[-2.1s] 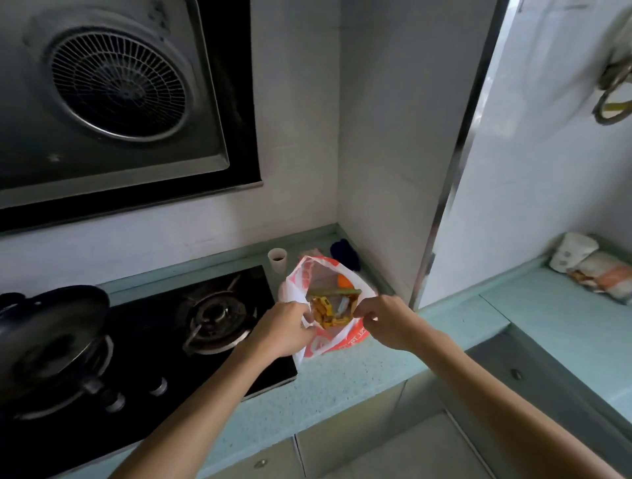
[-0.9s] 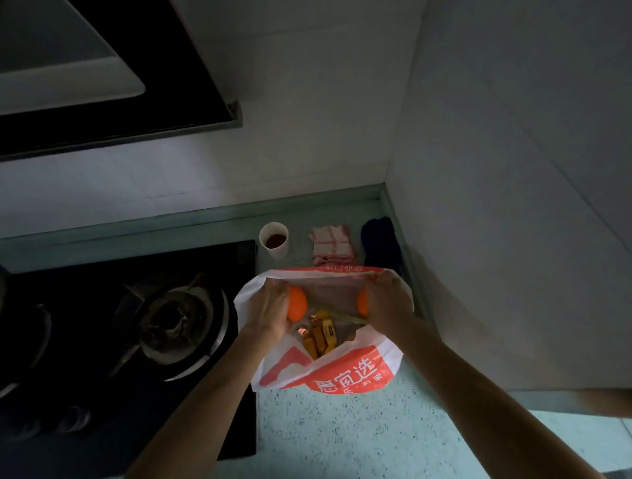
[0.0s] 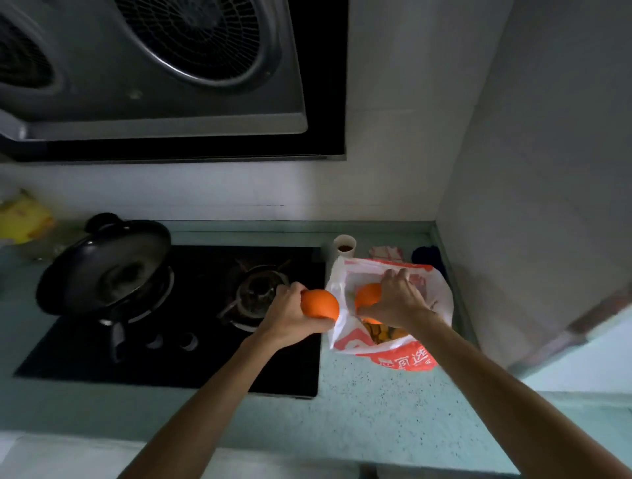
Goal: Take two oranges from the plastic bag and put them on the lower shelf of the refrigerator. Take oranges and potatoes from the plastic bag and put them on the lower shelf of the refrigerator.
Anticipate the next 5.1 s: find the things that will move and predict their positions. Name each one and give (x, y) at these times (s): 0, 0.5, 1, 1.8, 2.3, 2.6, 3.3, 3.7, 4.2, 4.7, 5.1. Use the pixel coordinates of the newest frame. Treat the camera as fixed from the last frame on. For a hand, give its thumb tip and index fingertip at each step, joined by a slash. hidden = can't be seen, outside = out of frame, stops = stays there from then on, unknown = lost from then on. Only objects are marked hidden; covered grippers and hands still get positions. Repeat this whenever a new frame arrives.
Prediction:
orange: (319, 305) (211, 460) outside hidden hidden hidden hidden hidden hidden hidden hidden
orange: (369, 299) (322, 429) outside hidden hidden hidden hidden hidden hidden hidden hidden
left hand: (333, 326)/(309, 293) outside/(213, 416) outside unknown
right hand: (352, 313)/(385, 271) outside/(330, 387) outside unknown

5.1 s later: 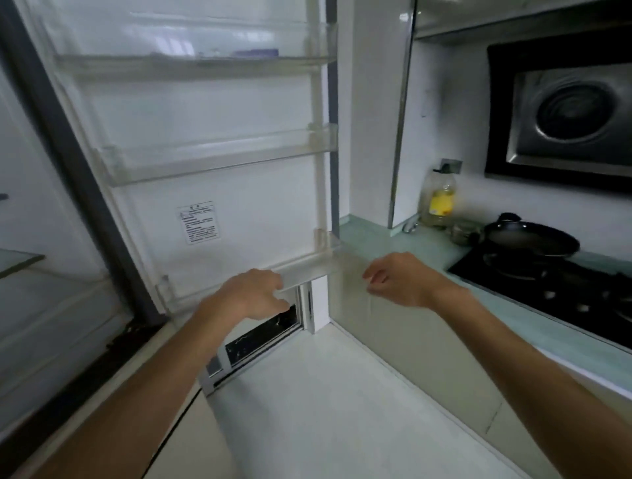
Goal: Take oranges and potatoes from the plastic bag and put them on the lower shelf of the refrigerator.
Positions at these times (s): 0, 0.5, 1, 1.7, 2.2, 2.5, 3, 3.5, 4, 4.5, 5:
left hand: (290, 302)/(284, 282) (561, 326)/(554, 317) outside outside outside outside outside outside outside outside outside
right hand: (370, 287)/(365, 281) outside outside outside outside outside outside outside outside outside outside

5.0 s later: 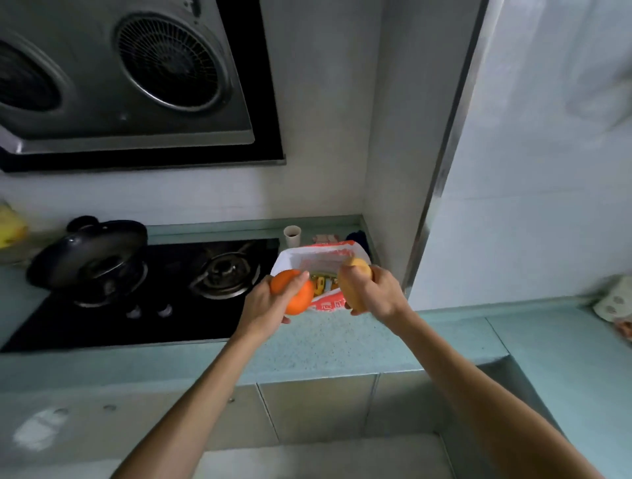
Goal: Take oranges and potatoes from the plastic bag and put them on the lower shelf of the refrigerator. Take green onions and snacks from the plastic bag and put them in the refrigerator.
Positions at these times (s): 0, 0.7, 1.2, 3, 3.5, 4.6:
orange: (292, 291) outside hidden hidden hidden hidden
potato: (354, 282) outside hidden hidden hidden hidden
left hand: (305, 274)/(291, 281) outside unknown
right hand: (345, 263)/(344, 268) outside unknown

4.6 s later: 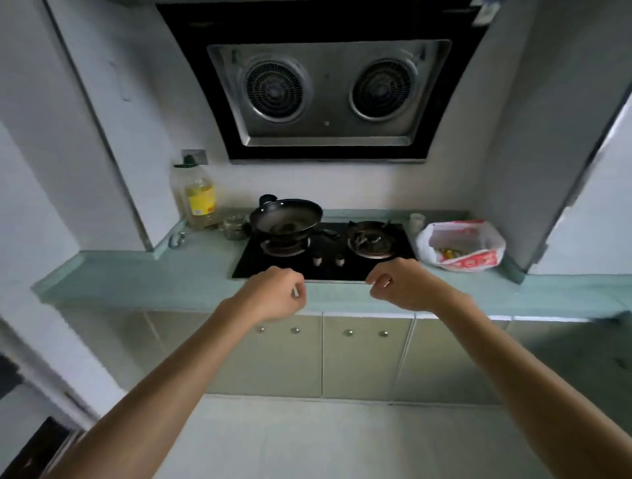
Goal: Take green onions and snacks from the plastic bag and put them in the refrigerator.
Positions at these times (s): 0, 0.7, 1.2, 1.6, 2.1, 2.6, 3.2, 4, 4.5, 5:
long green vegetable: hidden hidden (450, 246) (450, 246) (457, 244) (467, 241) (487, 220) (539, 249) (472, 363) hidden
bunch of wrapped snacks: (449, 254) (449, 254) (449, 254) (449, 254) (457, 255) (458, 250) (465, 232) (503, 259) (445, 428) hidden
left hand: (304, 298)/(306, 301) (451, 249)/(448, 249) (471, 231)/(470, 233) (466, 239)/(461, 238) (472, 252)/(444, 247) (466, 248)/(459, 247) (473, 226)/(470, 231) (516, 246)/(512, 259) (449, 391)/(467, 422) unknown
right hand: (375, 292)/(367, 286) (502, 253)/(499, 240) (510, 229)/(500, 221) (483, 235)/(477, 234) (461, 240)/(461, 242) (475, 239)/(472, 240) (502, 220)/(502, 228) (556, 247)/(546, 262) (505, 372)/(493, 382) unknown

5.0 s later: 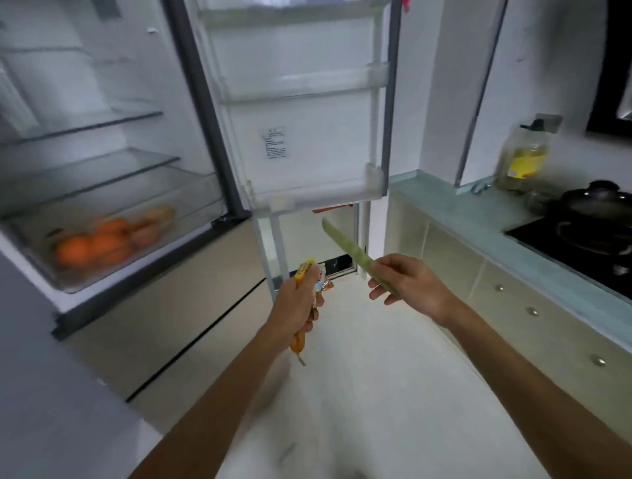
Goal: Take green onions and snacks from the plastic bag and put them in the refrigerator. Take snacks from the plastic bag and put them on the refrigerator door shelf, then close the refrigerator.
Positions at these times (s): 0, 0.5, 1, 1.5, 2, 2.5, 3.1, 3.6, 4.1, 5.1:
long green vegetable: (355, 253) (198, 184) (129, 190) (148, 195) (148, 195) (148, 195) (148, 195) hidden hidden hidden
bunch of wrapped snacks: (310, 288) (182, 215) (89, 194) (96, 160) (211, 132) (273, 173) (284, 194) stops
left hand: (319, 265)/(323, 291) (187, 198)/(192, 212) (91, 175)/(99, 193) (89, 141)/(103, 152) (209, 121)/(218, 127) (274, 170)/(272, 172) (286, 190)/(284, 176) (317, 176)/(323, 176) (401, 230)/(408, 229) outside
right hand: (373, 264)/(370, 272) (230, 194)/(228, 194) (140, 184)/(135, 183) (134, 168)/(132, 174) (237, 160)/(236, 159) (293, 183)/(290, 184) (306, 173)/(304, 178) (343, 179)/(339, 179) (443, 245)/(447, 245) outside

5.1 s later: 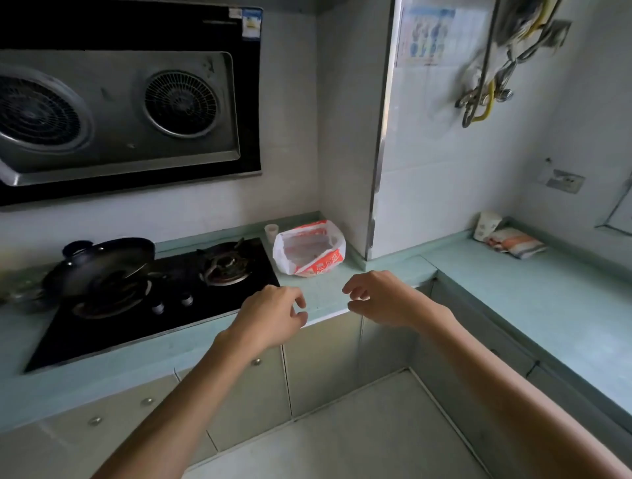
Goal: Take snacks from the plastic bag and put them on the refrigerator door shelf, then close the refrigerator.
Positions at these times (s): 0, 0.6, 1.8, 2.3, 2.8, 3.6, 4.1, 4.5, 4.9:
yellow wrapped snack: hidden hidden (314, 259) (310, 227) (360, 244) outside hidden hidden hidden
orange wrapped snack: hidden (302, 225) (320, 253) (328, 223) (365, 239) outside hidden hidden hidden
left hand: (308, 311)/(305, 304) (285, 238)/(287, 238) (317, 262)/(314, 263) (313, 228)/(310, 228) (357, 243)/(359, 242) outside unknown
right hand: (351, 302)/(343, 290) (318, 228)/(312, 226) (319, 249)/(323, 253) (331, 226)/(331, 230) (371, 241)/(367, 242) outside unknown

